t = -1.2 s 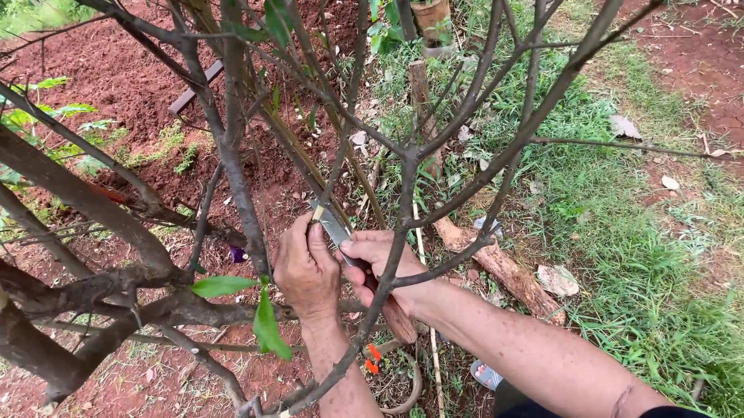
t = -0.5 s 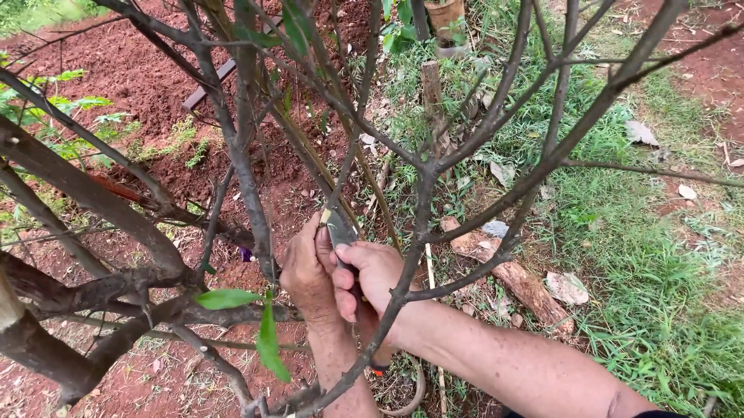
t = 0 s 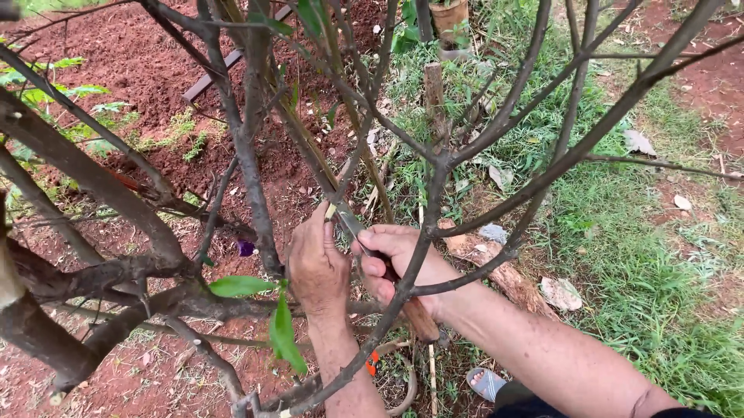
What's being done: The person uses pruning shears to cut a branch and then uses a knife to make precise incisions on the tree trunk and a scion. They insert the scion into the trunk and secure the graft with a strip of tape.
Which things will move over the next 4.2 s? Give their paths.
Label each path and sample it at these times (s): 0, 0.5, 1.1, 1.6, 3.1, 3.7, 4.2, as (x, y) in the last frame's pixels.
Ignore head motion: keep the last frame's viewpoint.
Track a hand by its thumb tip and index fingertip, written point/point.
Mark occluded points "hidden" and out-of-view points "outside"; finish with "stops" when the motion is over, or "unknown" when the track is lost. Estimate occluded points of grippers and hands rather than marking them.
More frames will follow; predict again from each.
wooden-handled knife: (385, 267) (384, 270) (368, 274) (373, 256) (363, 253) (356, 250) (361, 256)
left hand: (325, 222)/(324, 204) (325, 222)/(329, 208) (329, 221)/(323, 216) (321, 225)/(321, 211) (322, 226)/(315, 205) (317, 226)/(303, 199) (315, 228)/(306, 198)
right hand: (359, 234)/(358, 247) (355, 232)/(358, 242) (353, 234)/(349, 243) (352, 229)/(348, 239) (332, 226)/(333, 228) (334, 224)/(330, 240) (335, 219)/(331, 237)

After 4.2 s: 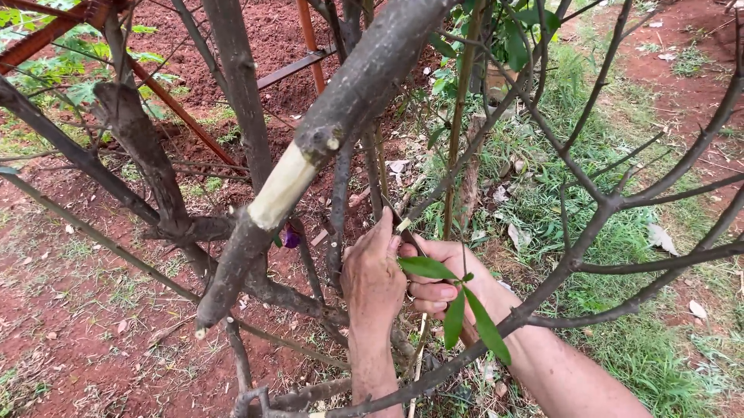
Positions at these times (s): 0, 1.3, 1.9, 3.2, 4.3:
wooden-handled knife: (435, 279) (436, 297) (437, 297) (435, 293) (422, 253)
left hand: (391, 240)/(387, 210) (392, 248)/(393, 218) (392, 243)/(383, 220) (398, 237)/(384, 220) (400, 236)/(403, 220)
right hand: (414, 237)/(411, 252) (409, 245)/(419, 267) (411, 247)/(436, 282) (423, 252)/(427, 259) (410, 225)/(402, 217)

